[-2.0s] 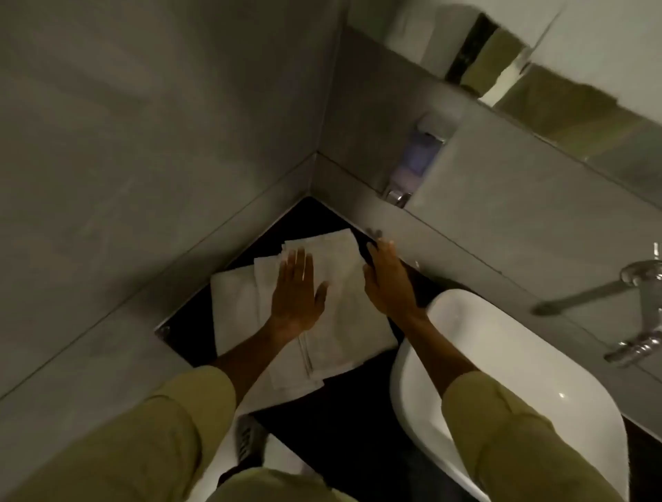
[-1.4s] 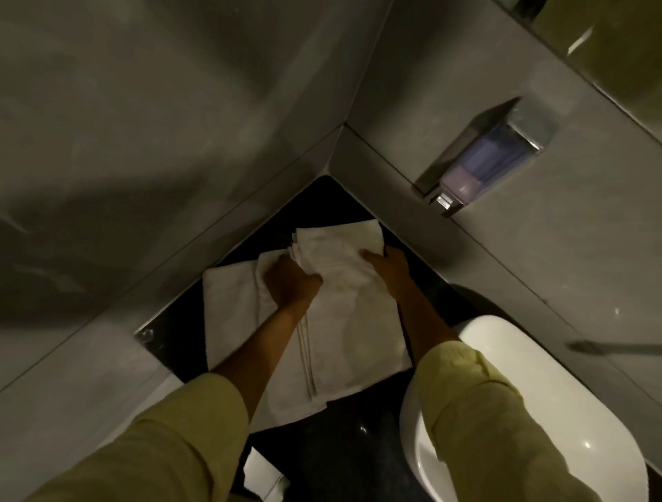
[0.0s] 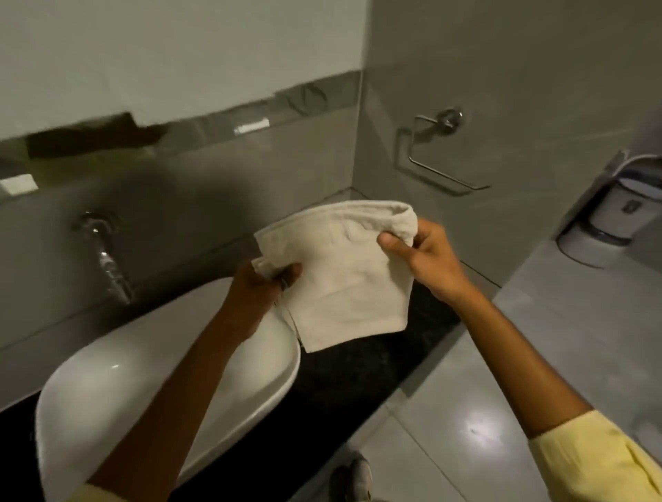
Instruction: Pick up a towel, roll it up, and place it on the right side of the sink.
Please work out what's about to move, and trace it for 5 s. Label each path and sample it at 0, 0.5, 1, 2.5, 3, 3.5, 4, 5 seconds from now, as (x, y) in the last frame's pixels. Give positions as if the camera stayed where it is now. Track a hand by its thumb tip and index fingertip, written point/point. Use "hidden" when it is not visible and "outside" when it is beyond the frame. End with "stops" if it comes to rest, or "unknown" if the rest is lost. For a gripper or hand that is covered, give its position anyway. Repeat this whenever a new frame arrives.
white hand towel: (343, 274) (358, 329) (355, 329) (358, 328) (361, 329) (361, 333) (363, 336) (364, 348)
left hand: (299, 269)/(298, 262) (330, 291)/(317, 281) (370, 349)/(352, 324) (338, 285)/(337, 286) (340, 285)/(343, 287) (342, 291)/(344, 281) (342, 318)/(346, 300) (348, 349)/(351, 312)
right hand: (383, 236)/(375, 225) (385, 290)/(387, 285) (356, 322)/(347, 304) (385, 280)/(377, 275) (382, 290)/(379, 283) (387, 298)/(379, 281) (386, 323)/(383, 301) (376, 350)/(374, 309)

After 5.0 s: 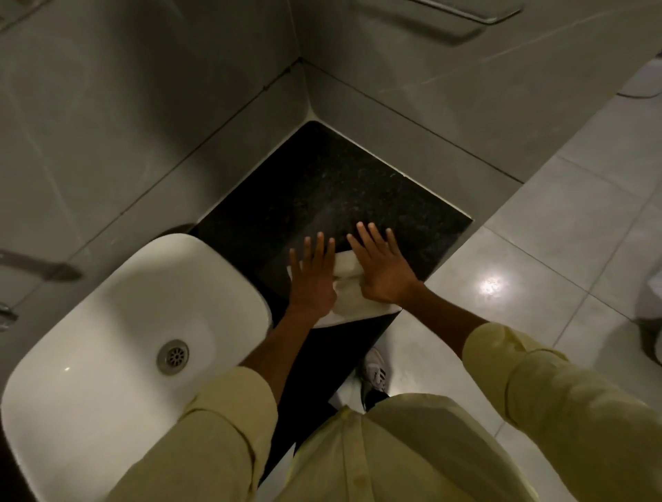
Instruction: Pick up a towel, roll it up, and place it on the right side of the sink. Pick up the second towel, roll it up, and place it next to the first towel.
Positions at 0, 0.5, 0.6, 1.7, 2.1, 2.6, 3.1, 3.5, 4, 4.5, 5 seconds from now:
white hand towel: (349, 285) (349, 299) (351, 300) (317, 264) (267, 221) (252, 213) stops
white hand towel: hidden outside outside outside outside outside outside outside outside outside (289, 268)
left hand: (331, 287)/(327, 245) (332, 312)/(339, 285) (328, 289)/(336, 269) (299, 274)/(318, 247) (254, 222)/(259, 202) (238, 247)/(206, 218) outside outside outside outside (247, 285)/(239, 236)
right hand: (363, 285)/(354, 237) (376, 312)/(364, 287) (372, 300)/(364, 272) (337, 295)/(333, 256) (281, 243)/(275, 209) (260, 242)/(265, 204) outside outside outside outside (307, 263)/(314, 219)

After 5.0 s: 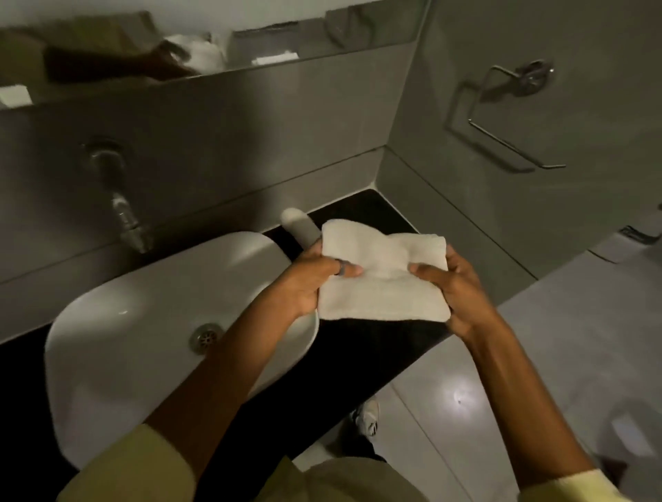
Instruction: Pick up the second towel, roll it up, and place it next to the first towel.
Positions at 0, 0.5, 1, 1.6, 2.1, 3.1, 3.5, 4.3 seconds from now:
white hand towel: (383, 274) (405, 295) (404, 294) (399, 300) (405, 300) (405, 306) (408, 308) (405, 315)
left hand: (363, 272)/(357, 239) (385, 335)/(360, 308) (410, 313)/(393, 288) (392, 264)/(391, 244) (378, 276)/(389, 257) (379, 290)/(389, 277) (384, 284)/(391, 272) (389, 297)/(394, 277)
right hand: (408, 271)/(414, 245) (436, 323)/(445, 325) (402, 289)/(399, 270) (410, 264)/(413, 251) (426, 279)/(422, 262) (424, 298)/(420, 282) (427, 295)/(422, 280) (422, 310)/(416, 289)

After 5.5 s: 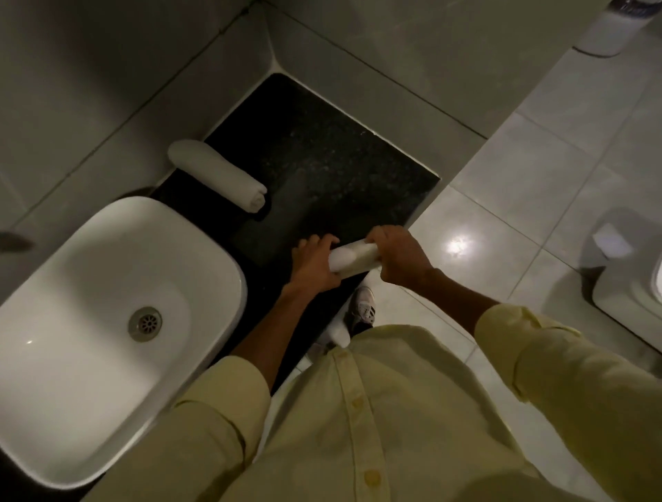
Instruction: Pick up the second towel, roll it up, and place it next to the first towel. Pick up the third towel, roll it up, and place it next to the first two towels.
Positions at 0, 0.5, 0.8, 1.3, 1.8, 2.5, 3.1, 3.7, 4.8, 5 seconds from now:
white hand towel: (353, 259) (361, 259) (353, 227) (251, 148) (229, 146) (237, 150) stops
white hand towel: hidden hidden hidden hidden hidden outside outside outside (334, 221) (345, 207)
left hand: (338, 283)/(337, 250) (340, 282)/(344, 244) (331, 232)/(343, 213) (238, 161)/(187, 166) (237, 167)/(199, 164) (195, 207)/(146, 198) outside outside (302, 205)/(296, 182) (320, 204)/(292, 185)
right hand: (378, 273)/(370, 244) (385, 267)/(373, 252) (362, 231)/(360, 223) (268, 167)/(256, 143) (235, 158)/(227, 141) (203, 196)/(180, 165) outside outside (350, 181)/(355, 149) (364, 179)/(378, 165)

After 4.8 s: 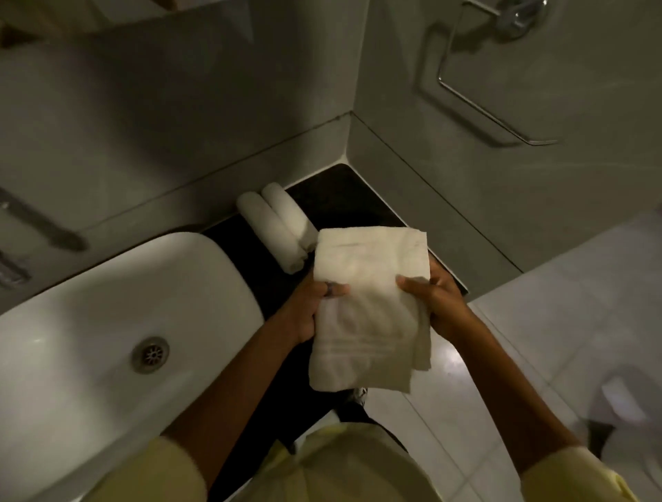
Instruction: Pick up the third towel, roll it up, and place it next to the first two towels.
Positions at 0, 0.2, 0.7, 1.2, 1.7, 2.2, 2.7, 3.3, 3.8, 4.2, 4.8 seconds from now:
white hand towel: (370, 307) (375, 293) (379, 291) (377, 293) (378, 300) (379, 301) (380, 306) (382, 313) (380, 323) (382, 309) (380, 318)
left hand: (348, 287)/(346, 264) (355, 286)/(333, 260) (380, 299)/(376, 281) (364, 249)/(366, 231) (355, 261)/(364, 252) (362, 259)/(368, 253) (354, 282)/(365, 272) (355, 312)/(365, 281) (363, 310)/(375, 279) (365, 304)/(376, 283) (350, 323)/(373, 298)
right hand: (398, 278)/(407, 251) (401, 274)/(415, 264) (388, 272)/(383, 250) (391, 252)/(394, 239) (405, 276)/(395, 261) (401, 271)/(395, 255) (406, 307)/(400, 285) (408, 319)/(403, 283) (405, 316)/(399, 288) (399, 314)/(397, 289) (392, 344)/(395, 314)

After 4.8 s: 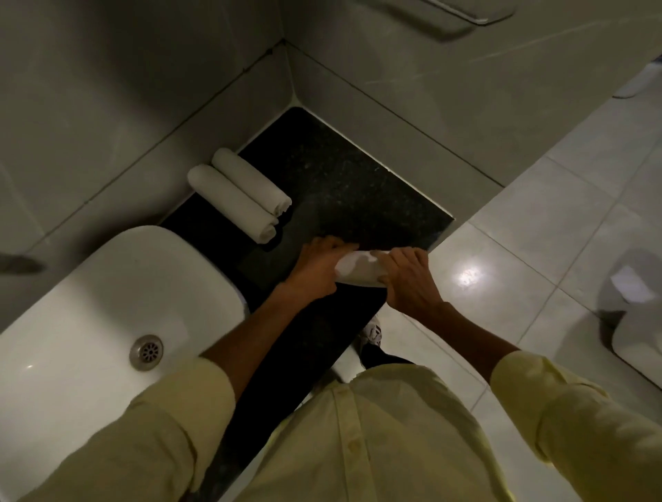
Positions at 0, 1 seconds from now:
white hand towel: (362, 268) (275, 162)
left hand: (333, 281)/(351, 250) (256, 193)/(221, 191)
right hand: (380, 291)/(377, 261) (279, 176)/(276, 140)

